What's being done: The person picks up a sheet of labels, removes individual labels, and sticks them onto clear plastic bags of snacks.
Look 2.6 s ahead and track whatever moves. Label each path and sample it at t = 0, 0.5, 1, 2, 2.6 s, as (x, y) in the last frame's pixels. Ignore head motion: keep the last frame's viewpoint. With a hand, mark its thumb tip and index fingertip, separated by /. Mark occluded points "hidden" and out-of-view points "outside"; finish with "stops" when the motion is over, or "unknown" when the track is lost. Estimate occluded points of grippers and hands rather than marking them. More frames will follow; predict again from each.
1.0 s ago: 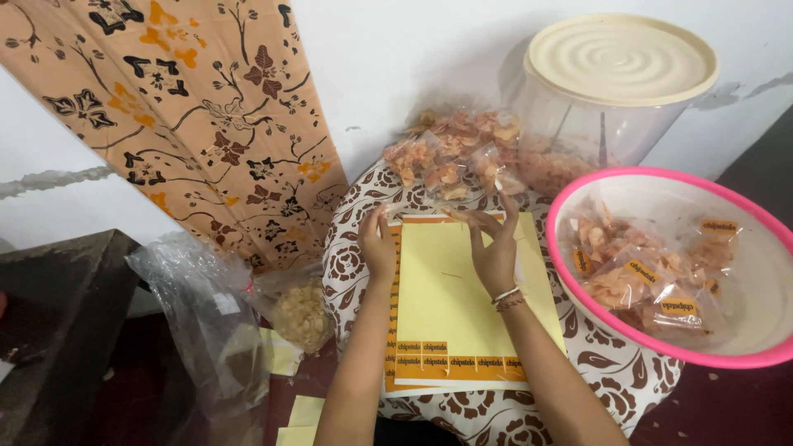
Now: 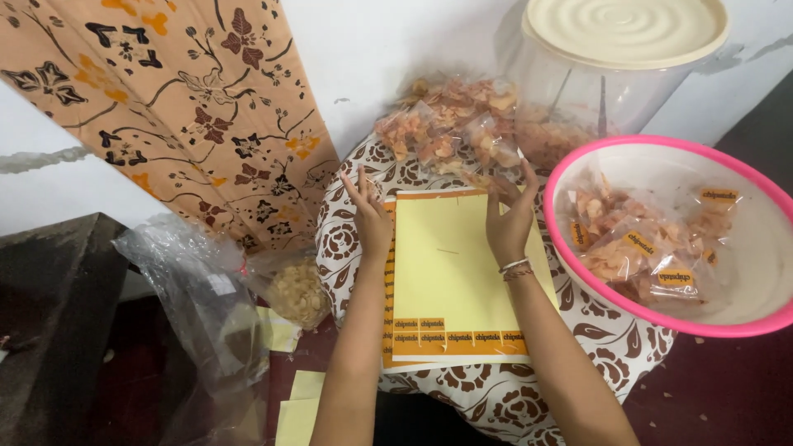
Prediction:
left hand: (370, 201)/(338, 173) (365, 200)/(333, 171) (373, 186)/(346, 159) (361, 180)/(340, 138) (364, 193)/(364, 156)
right hand: (493, 189)/(527, 158) (494, 187)/(530, 156) (487, 192)/(520, 158) (485, 195)/(512, 162) (484, 195)/(511, 161)

